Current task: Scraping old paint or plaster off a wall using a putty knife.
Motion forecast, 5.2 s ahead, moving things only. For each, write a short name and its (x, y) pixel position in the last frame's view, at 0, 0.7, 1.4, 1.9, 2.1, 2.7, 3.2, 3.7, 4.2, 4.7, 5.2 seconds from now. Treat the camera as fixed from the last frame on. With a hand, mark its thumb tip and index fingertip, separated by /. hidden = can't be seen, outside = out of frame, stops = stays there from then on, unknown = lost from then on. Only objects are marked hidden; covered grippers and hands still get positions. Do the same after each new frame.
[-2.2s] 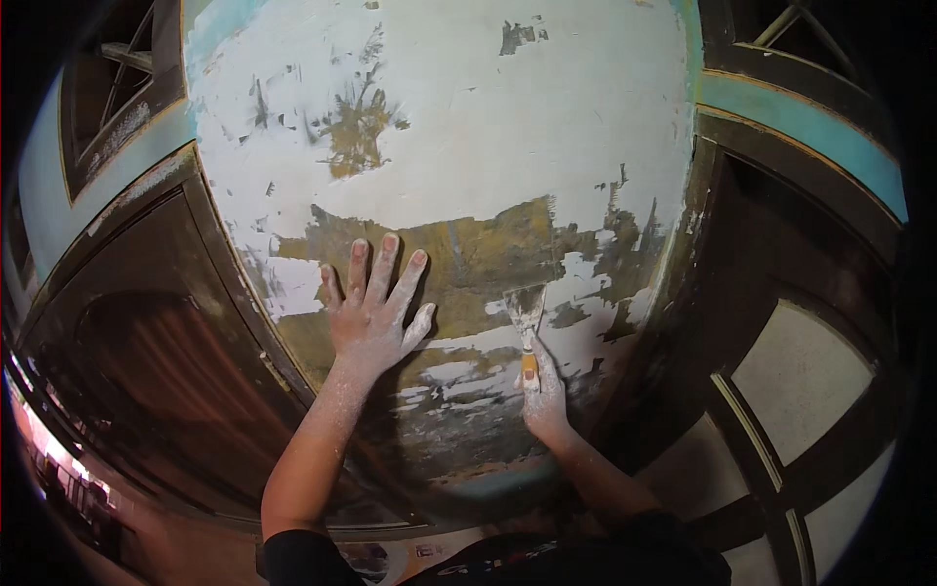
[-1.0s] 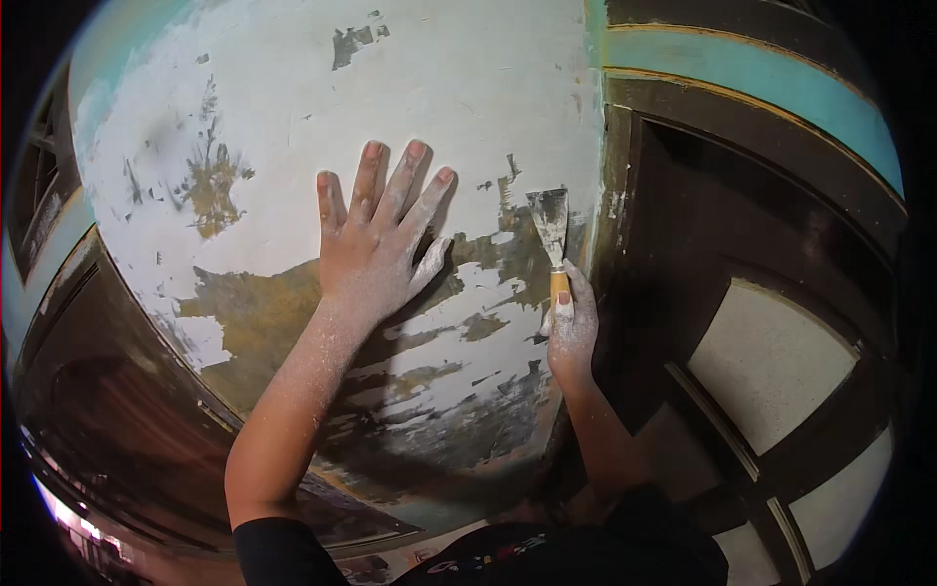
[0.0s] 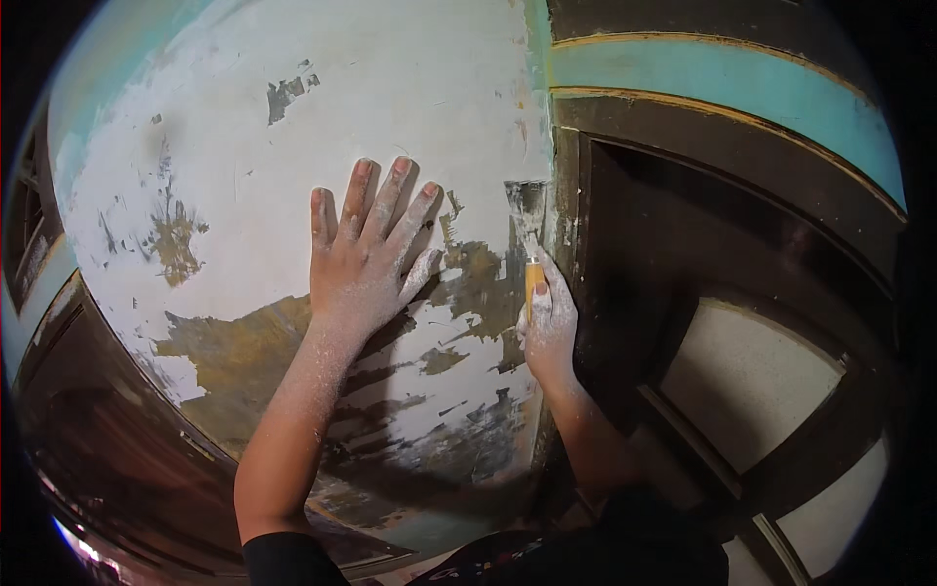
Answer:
putty knife with yellow handle: (530, 245) (506, 235) (470, 375) (447, 353) (449, 391) (425, 359) (477, 308) (415, 359) (433, 364) (428, 387) (403, 363)
right hand: (542, 281)/(532, 259) (517, 281)/(512, 253) (481, 401)/(476, 375) (464, 389)/(458, 367) (459, 419)/(454, 397) (448, 384)/(447, 362) (512, 307)/(520, 286) (443, 340)/(437, 324) (453, 374)/(441, 362) (444, 398)/(435, 385) (426, 343)/(411, 312)

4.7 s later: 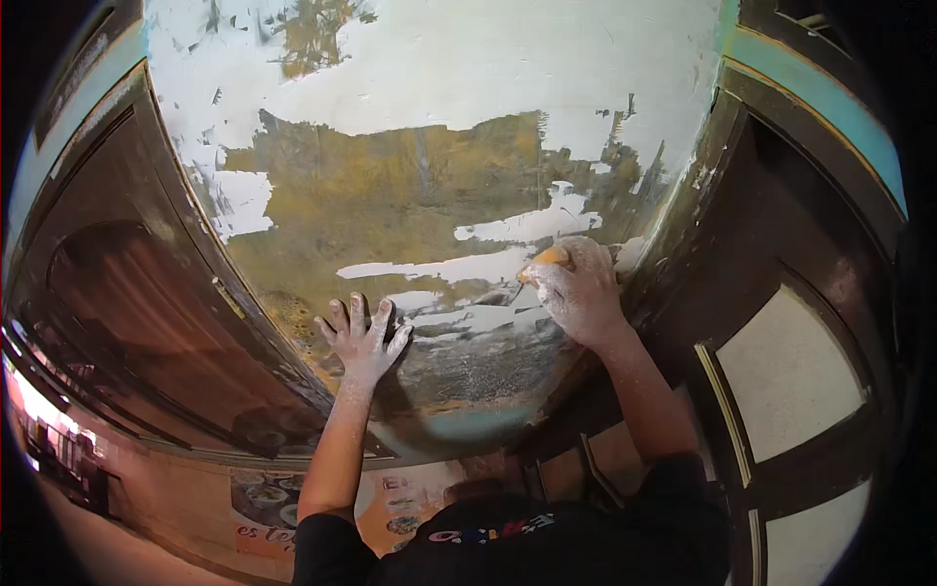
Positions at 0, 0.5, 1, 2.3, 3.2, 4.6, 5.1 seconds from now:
putty knife with yellow handle: (520, 278) (524, 241) (540, 256) (563, 323) (582, 296) (596, 272) (571, 312)
left hand: (404, 324)/(389, 298) (384, 282)/(366, 241) (386, 298)/(368, 261) (527, 298)/(531, 253) (497, 283)/(491, 244) (502, 325)/(486, 284) (500, 323)/(493, 290)
right hand: (533, 294)/(527, 278) (553, 228)/(553, 190) (572, 273)/(595, 258) (557, 341)/(556, 345) (577, 324)/(576, 319) (587, 298)/(579, 310) (564, 332)/(559, 335)

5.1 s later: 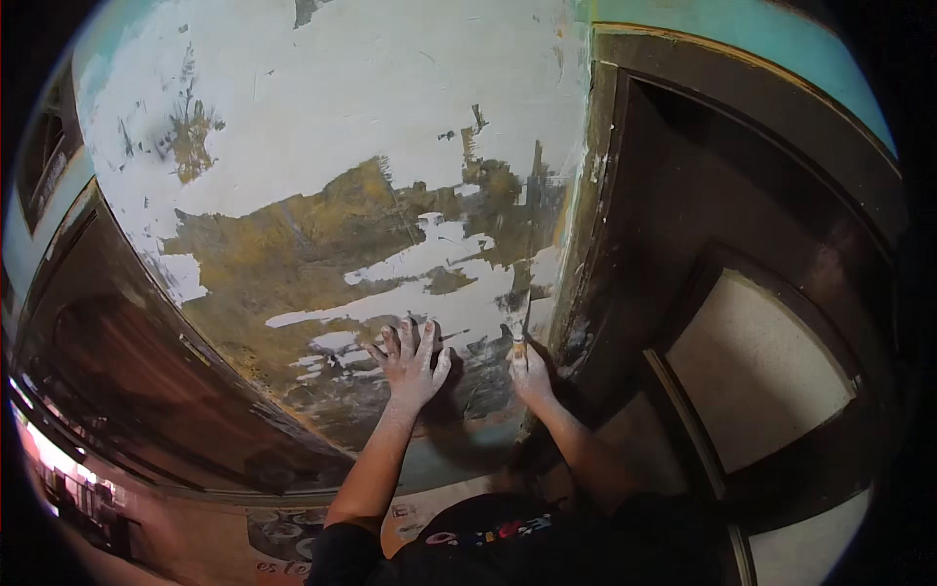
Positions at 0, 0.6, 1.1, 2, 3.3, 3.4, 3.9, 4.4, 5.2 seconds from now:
putty knife with yellow handle: (518, 331) (510, 347) (517, 335) (539, 297) (554, 230) (568, 220) (492, 216) (420, 245) (364, 268)
left hand: (442, 352)/(427, 321) (434, 386)/(411, 357) (445, 370)/(432, 342) (450, 330)/(429, 287) (337, 305)/(310, 267) (339, 306)/(313, 269) unknown
right hand: (512, 352)/(510, 355) (508, 366)/(503, 373) (513, 355)/(507, 362) (534, 328)/(530, 329) (586, 251)/(593, 246) (603, 234)/(618, 221) (542, 204)/(550, 186) (458, 203)/(458, 182) (371, 264)/(362, 252)

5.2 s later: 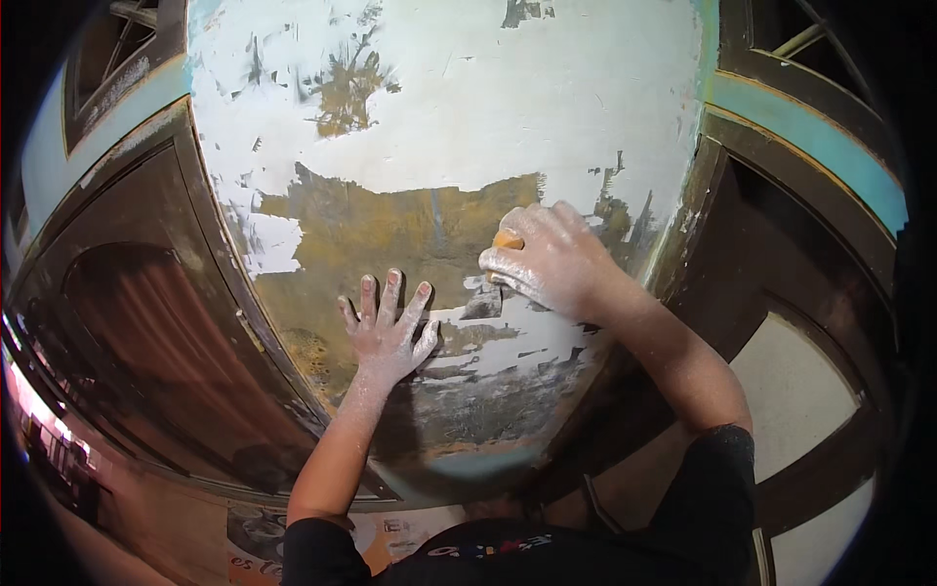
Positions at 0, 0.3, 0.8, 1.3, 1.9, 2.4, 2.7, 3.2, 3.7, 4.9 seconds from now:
putty knife with yellow handle: (493, 274) (490, 289) (497, 301) (425, 419) (318, 361) (327, 327) (325, 331) (297, 300) (292, 320) (283, 263)
right hand: (502, 271)/(492, 258) (502, 284)/(498, 272) (514, 294)/(505, 287) (454, 434)/(451, 426) (416, 190)/(376, 144) (426, 190)/(385, 148) (440, 182)/(399, 144) (448, 183)/(408, 145) unknown

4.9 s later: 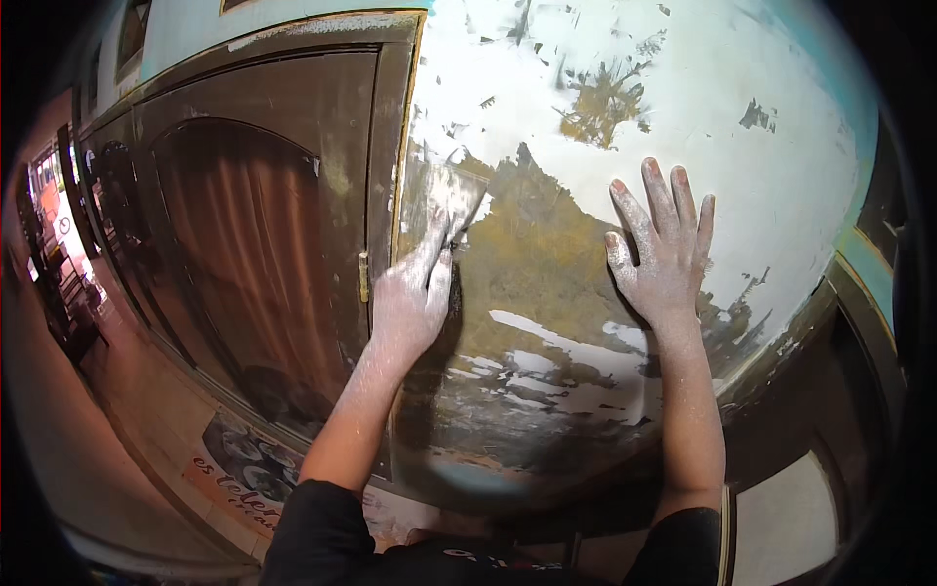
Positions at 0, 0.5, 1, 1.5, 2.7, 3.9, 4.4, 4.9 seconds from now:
putty knife with yellow handle: (444, 227) (452, 261) (459, 291) (446, 291) (463, 281) (450, 228) (436, 237) (422, 199)
left hand: (443, 260)/(440, 216) (452, 289)/(450, 243) (460, 312)/(456, 266) (450, 311)/(444, 269) (466, 303)/(461, 258) (449, 259)/(442, 212) (438, 262)/(431, 217) (424, 220)/(418, 176)

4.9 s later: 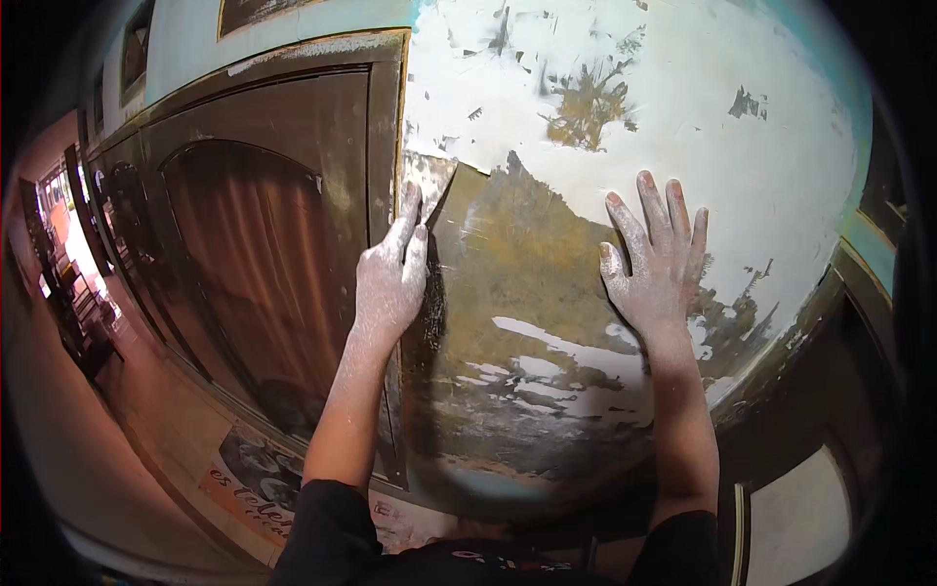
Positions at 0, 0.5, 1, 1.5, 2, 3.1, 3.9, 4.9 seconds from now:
putty knife with yellow handle: (417, 212) (416, 231) (432, 217) (446, 248) (462, 213) (460, 203) (439, 207) (427, 139)
left hand: (420, 233)/(412, 190) (423, 254)/(411, 209) (436, 244)/(426, 194) (446, 270)/(439, 222) (463, 243)/(455, 192) (457, 230)/(452, 181) (439, 230)/(433, 182) (430, 169)/(422, 111)

